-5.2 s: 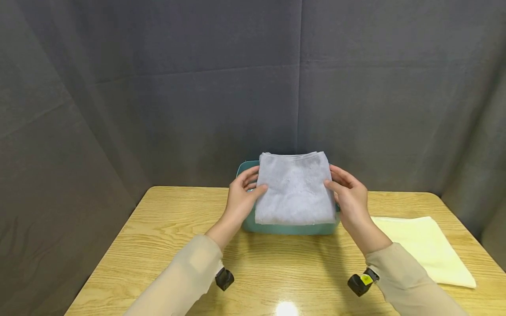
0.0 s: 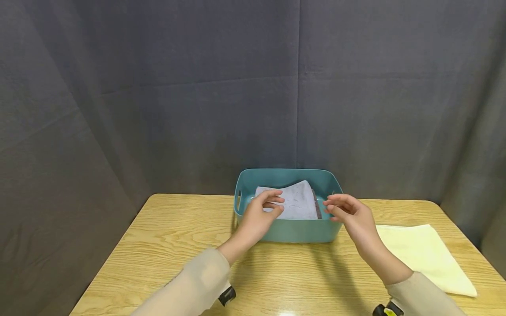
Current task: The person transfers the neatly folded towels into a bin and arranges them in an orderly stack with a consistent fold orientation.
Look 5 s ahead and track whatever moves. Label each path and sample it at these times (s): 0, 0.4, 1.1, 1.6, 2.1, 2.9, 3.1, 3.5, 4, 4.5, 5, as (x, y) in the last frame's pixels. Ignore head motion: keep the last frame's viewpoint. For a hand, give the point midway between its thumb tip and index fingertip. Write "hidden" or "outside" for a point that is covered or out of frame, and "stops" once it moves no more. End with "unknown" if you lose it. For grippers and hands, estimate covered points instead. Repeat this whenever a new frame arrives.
left hand: (282, 197) (290, 205) (304, 218) (316, 234) (324, 243) (331, 244) (332, 246) (335, 248) (338, 250) (345, 251) (353, 248)
right hand: (322, 200) (329, 205) (345, 211) (359, 220) (371, 227) (385, 233) (387, 234) (392, 235) (404, 236) (420, 239) (433, 240)

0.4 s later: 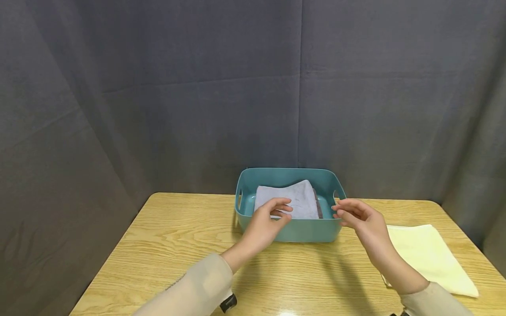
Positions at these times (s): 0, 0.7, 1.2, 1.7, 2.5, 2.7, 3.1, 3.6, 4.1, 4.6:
left hand: (291, 205) (306, 218) (318, 234) (326, 242) (333, 244) (333, 246) (337, 248) (339, 250) (346, 251) (355, 248)
right hand: (331, 205) (347, 211) (361, 220) (373, 227) (387, 233) (389, 234) (394, 235) (406, 236) (422, 239) (435, 240)

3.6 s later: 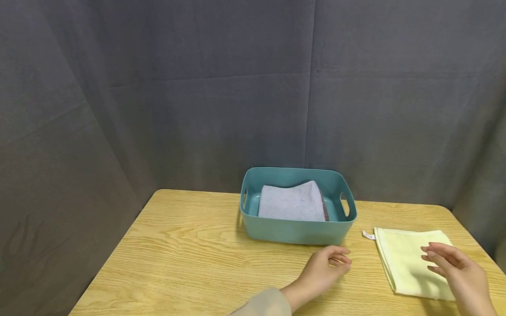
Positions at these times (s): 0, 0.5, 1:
left hand: (346, 253) (353, 254) (362, 252)
right hand: (415, 242) (432, 245) (446, 246)

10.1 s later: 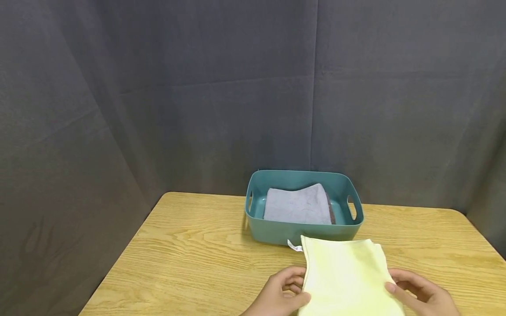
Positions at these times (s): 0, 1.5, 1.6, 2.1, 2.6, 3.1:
folded yellow towel: (348, 283) (320, 283) (320, 284) (319, 277) (319, 269) (321, 258)
left hand: (307, 275) (282, 277) (282, 276) (281, 271) (281, 263) (280, 253)

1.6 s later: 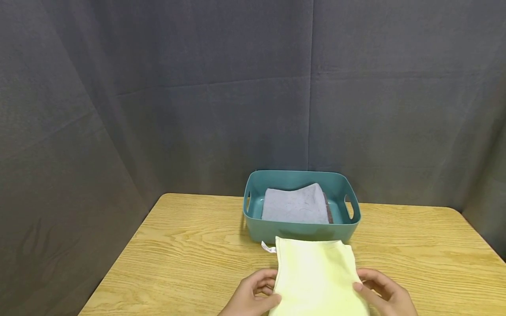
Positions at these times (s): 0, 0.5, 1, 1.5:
folded yellow towel: (318, 283) (317, 276) (317, 268) (318, 257)
left hand: (280, 276) (279, 270) (279, 263) (278, 253)
right hand: (346, 269) (347, 263) (348, 253) (350, 240)

